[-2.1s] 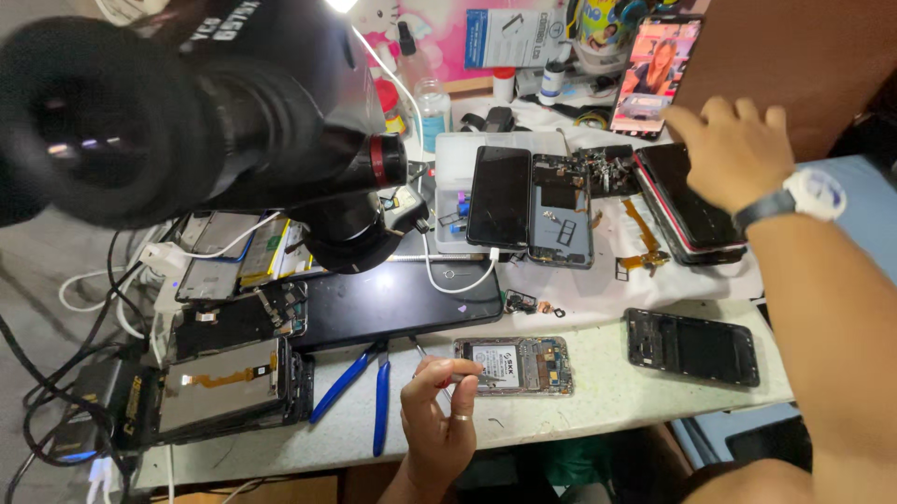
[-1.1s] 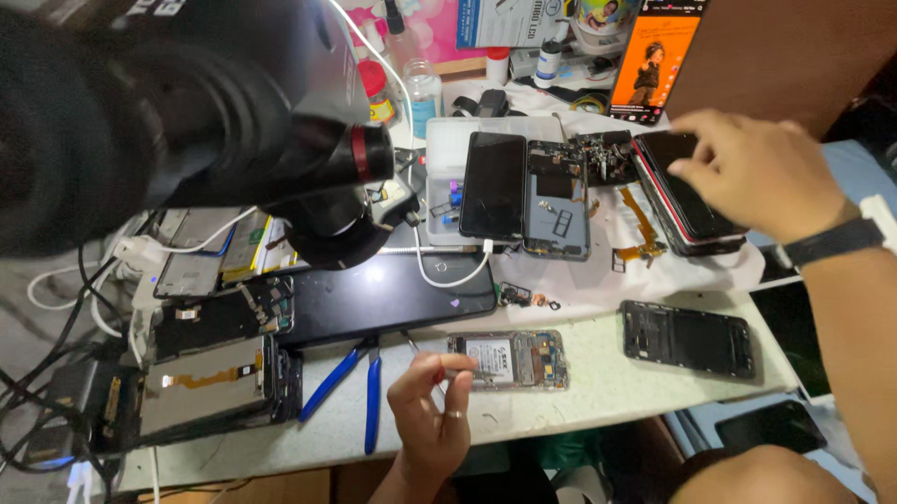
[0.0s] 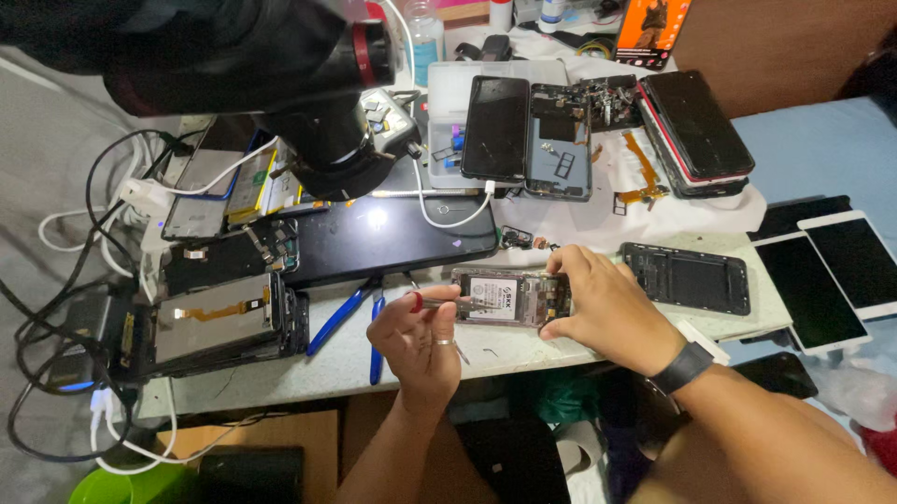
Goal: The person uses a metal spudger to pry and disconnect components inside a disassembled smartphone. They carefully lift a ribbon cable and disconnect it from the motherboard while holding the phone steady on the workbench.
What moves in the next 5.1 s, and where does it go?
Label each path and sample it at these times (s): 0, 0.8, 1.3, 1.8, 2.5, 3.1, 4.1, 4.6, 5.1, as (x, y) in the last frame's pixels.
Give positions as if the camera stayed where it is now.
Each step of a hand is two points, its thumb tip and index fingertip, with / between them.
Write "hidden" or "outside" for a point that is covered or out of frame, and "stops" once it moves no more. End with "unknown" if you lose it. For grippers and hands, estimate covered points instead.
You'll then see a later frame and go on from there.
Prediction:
silver screwdriver with red cap: (448, 301) (466, 273) (485, 279) (490, 286) (491, 283) (492, 291) (380, 277) (357, 239) (355, 254)
left hand: (450, 309)/(412, 298) (469, 276)/(430, 264) (492, 287)/(461, 279) (499, 290)/(476, 286) (497, 284)/(476, 279) (496, 295)/(469, 290) (387, 280)/(360, 276) (340, 249)/(347, 237) (398, 285)/(405, 284)
right hand: (542, 335)/(555, 269) (547, 333)/(559, 267) (547, 330)/(559, 264) (547, 332)/(558, 265) (554, 333)/(551, 263) (562, 326)/(554, 251) (567, 324)/(556, 268) (564, 325)/(551, 264) (555, 335)/(547, 264)

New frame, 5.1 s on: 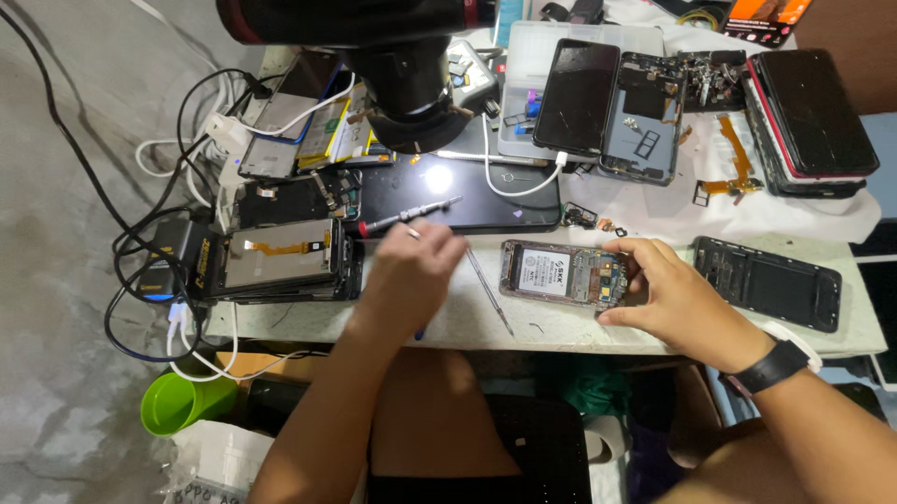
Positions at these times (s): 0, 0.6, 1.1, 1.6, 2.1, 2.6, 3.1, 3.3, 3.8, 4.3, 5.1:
opened smartphone with white battery label: (563, 274) (562, 273) (562, 277) (565, 275) (569, 272) (577, 273) (577, 273) (576, 274) (579, 276) (586, 278) (585, 271)
silver screwdriver with red cap: (408, 214) (413, 266) (426, 193) (434, 192) (421, 194) stops
thin metal spudger: (489, 290) (489, 290) (489, 290) (489, 290) (509, 299) (550, 226) (556, 219) (565, 218) (573, 208) (577, 227) (573, 235)
left hand: (446, 251)/(454, 251) (417, 277)/(425, 261) (422, 194)/(420, 194) (434, 206)/(436, 195) (484, 289)/(486, 288) (558, 235)/(533, 210) (572, 230)/(551, 204) (578, 231)/(560, 203) (584, 222)/(566, 182) (596, 237)/(581, 202) (585, 243)/(570, 221)
right hand: (602, 324)/(605, 249) (599, 324)/(606, 253) (598, 325)/(605, 254) (603, 325)/(605, 253) (607, 316)/(615, 247) (610, 306)/(621, 246) stops

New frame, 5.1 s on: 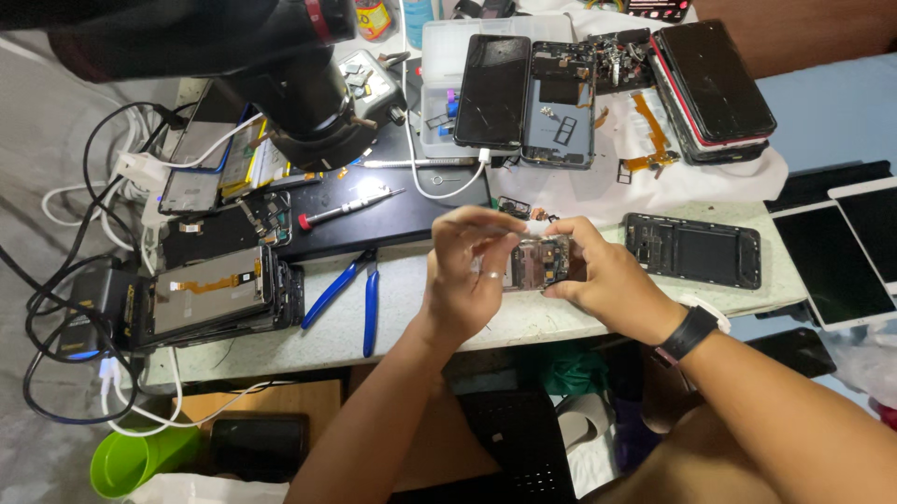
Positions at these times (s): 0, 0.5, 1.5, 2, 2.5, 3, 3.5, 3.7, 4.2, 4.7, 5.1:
thin metal spudger: (496, 231) (466, 273) (488, 327) (496, 303) (502, 324) (519, 348) (539, 348) (538, 346) (530, 346) (532, 344) (540, 347)
left hand: (510, 238)/(489, 219) (498, 273)/(471, 260) (519, 318)/(512, 312) (514, 305)/(507, 299) (527, 321)/(523, 317) (537, 338)/(536, 331) (549, 336)/(527, 360) (546, 333)/(527, 359) (544, 342)/(535, 341) (546, 333)/(535, 340) (547, 331)/(525, 361)

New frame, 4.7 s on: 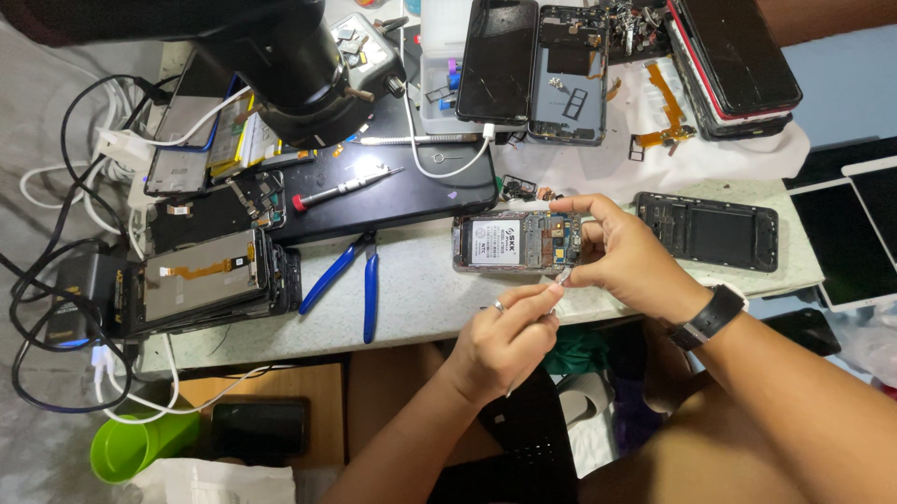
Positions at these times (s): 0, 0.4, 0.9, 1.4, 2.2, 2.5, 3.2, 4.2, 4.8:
opened smartphone with white battery label: (517, 241) (517, 242) (517, 244) (522, 239) (525, 237) (522, 238) (516, 250) (510, 254) (502, 252)
thin metal spudger: (538, 329) (547, 333) (504, 237) (511, 222) (511, 230) (476, 245) (488, 260) (487, 270) (484, 302)
left hand: (554, 318)/(543, 326) (555, 316)/(532, 348) (508, 240)/(476, 215) (526, 231)/(499, 206) (526, 239)/(499, 214) (511, 258)/(490, 239) (522, 265)/(512, 261) (481, 293)/(502, 273) (486, 305)/(492, 286)
right hand: (566, 281)/(552, 209) (565, 280)/(553, 210) (562, 282)/(551, 211) (560, 280)/(549, 210) (561, 279)/(551, 209) (562, 281)/(548, 210) (604, 259)/(596, 237) (560, 287)/(570, 284) (563, 283)/(571, 279)

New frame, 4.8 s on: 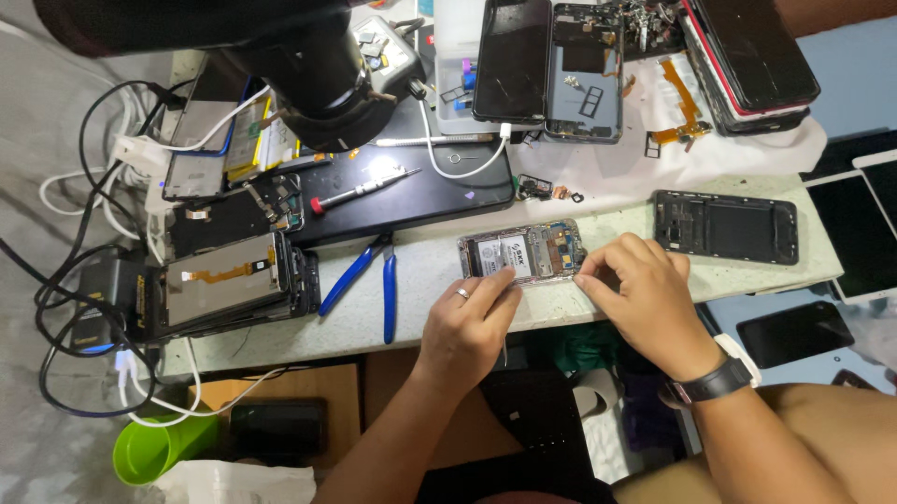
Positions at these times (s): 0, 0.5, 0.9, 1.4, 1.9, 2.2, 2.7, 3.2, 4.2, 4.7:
opened smartphone with white battery label: (521, 253) (520, 254) (522, 257) (526, 254) (535, 242) (531, 279) (527, 270) (530, 267) (531, 266) (532, 274)
left hand: (507, 307)/(513, 288) (505, 305)/(512, 288) (507, 304)/(514, 287) (510, 304)/(516, 287) (517, 303)/(522, 285) (518, 321)/(518, 318) (511, 321)/(515, 319) (518, 319)/(526, 318) (517, 321)/(525, 320) (518, 326)/(526, 327)
right hand: (582, 283)/(589, 279) (581, 286)/(591, 274) (578, 286)/(585, 283) (579, 301)/(592, 301) outside outside outside outside outside outside

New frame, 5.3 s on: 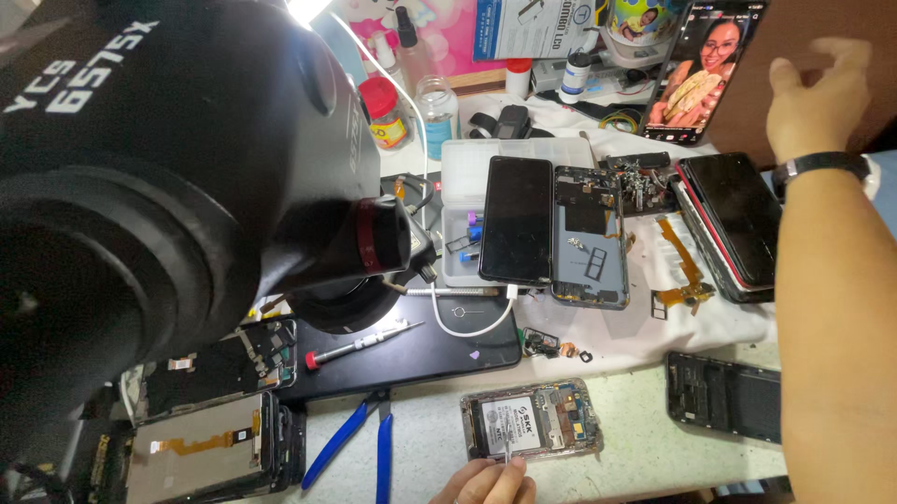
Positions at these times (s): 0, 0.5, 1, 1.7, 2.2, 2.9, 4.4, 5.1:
opened smartphone with white battery label: (531, 421) (531, 422) (517, 418) (517, 418) (517, 437) (504, 445) (506, 438) (502, 436)
thin metal spudger: (507, 454) (507, 452) (504, 447) (400, 460) outside outside outside outside
left hand: (520, 476)/(527, 478) (523, 474)/(526, 479) (514, 474)/(516, 472) (438, 439)/(432, 435) (447, 494)/(439, 478) outside outside outside
right hand: (779, 77)/(825, 39) (744, 115)/(704, 109) (786, 63)/(798, 75) (567, 437)/(551, 374) (553, 461)/(532, 390) (570, 462)/(536, 389) (578, 459)/(537, 378) (572, 457)/(546, 390)

